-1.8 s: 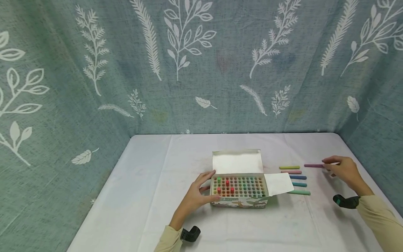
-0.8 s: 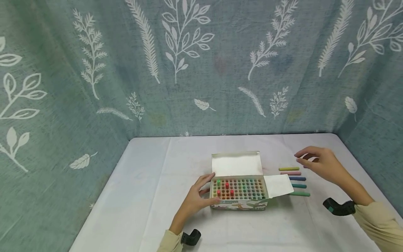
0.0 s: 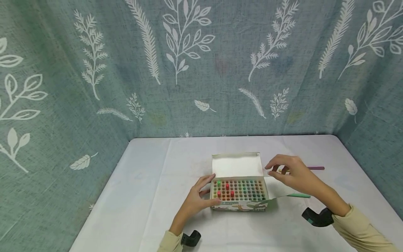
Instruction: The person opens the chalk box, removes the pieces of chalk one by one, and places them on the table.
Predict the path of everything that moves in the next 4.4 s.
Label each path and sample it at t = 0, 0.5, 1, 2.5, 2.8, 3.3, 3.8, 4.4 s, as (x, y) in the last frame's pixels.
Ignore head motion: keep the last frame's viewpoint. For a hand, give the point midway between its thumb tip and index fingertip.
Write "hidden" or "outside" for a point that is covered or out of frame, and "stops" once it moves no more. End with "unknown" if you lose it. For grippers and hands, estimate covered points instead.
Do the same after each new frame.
red chalk stick: (232, 194) (232, 194) (232, 194) (232, 193) (232, 192) (233, 192) (233, 191) (244, 185)
right hand: (260, 172) (248, 179) (234, 186) (223, 196) (222, 194) (223, 193) (224, 190) (236, 183)

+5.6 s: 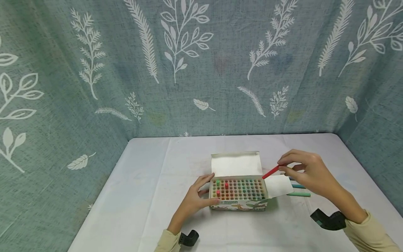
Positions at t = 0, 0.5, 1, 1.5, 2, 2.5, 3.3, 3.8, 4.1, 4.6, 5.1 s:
red chalk stick: (271, 172) (282, 171) (295, 167) (307, 165) (313, 164) (317, 169) (318, 173) stops
right hand: (273, 168) (284, 167) (298, 164) (310, 161) (315, 161) (318, 166) (320, 169) (318, 171) (319, 170) (314, 162) (298, 159)

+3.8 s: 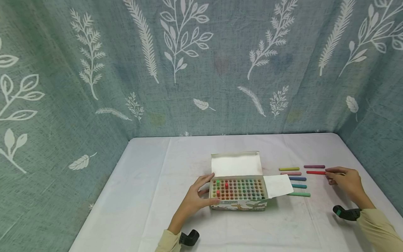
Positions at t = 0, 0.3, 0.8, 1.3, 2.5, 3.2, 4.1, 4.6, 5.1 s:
right hand: (318, 171) (319, 170) (315, 162) (298, 159) (261, 171) (237, 180) (218, 188) (214, 188) (215, 185)

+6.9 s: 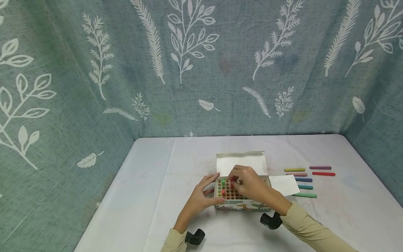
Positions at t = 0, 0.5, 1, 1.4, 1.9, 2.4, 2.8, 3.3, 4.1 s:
red chalk stick: (232, 184) (236, 181) (244, 179) (253, 177) (268, 174) (284, 173) (296, 173) (306, 174) (321, 176)
right hand: (222, 181) (228, 178) (239, 177) (250, 175) (267, 172) (286, 171) (298, 170) (308, 170) (325, 172)

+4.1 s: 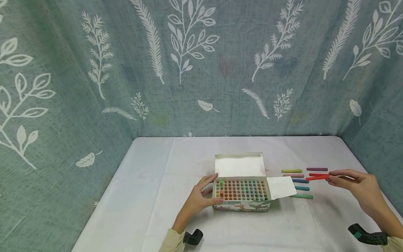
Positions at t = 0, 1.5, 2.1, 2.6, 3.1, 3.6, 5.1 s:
red chalk stick: (318, 178) (324, 181) stops
right hand: (322, 174) (327, 178) (328, 178) (324, 175) (309, 165) (287, 163) (235, 174)

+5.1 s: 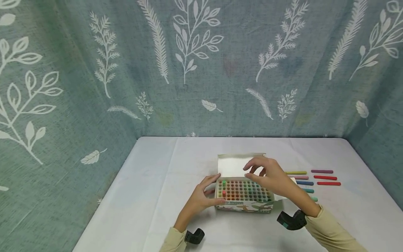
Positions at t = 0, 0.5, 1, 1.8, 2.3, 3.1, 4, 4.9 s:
light green chalk stick: (224, 184) (224, 184) (224, 184) (225, 184) (225, 182) (230, 178) (261, 175) (300, 175)
right hand: (237, 173) (223, 175) (214, 180) (215, 183) (214, 182) (224, 172) (261, 170) (303, 171)

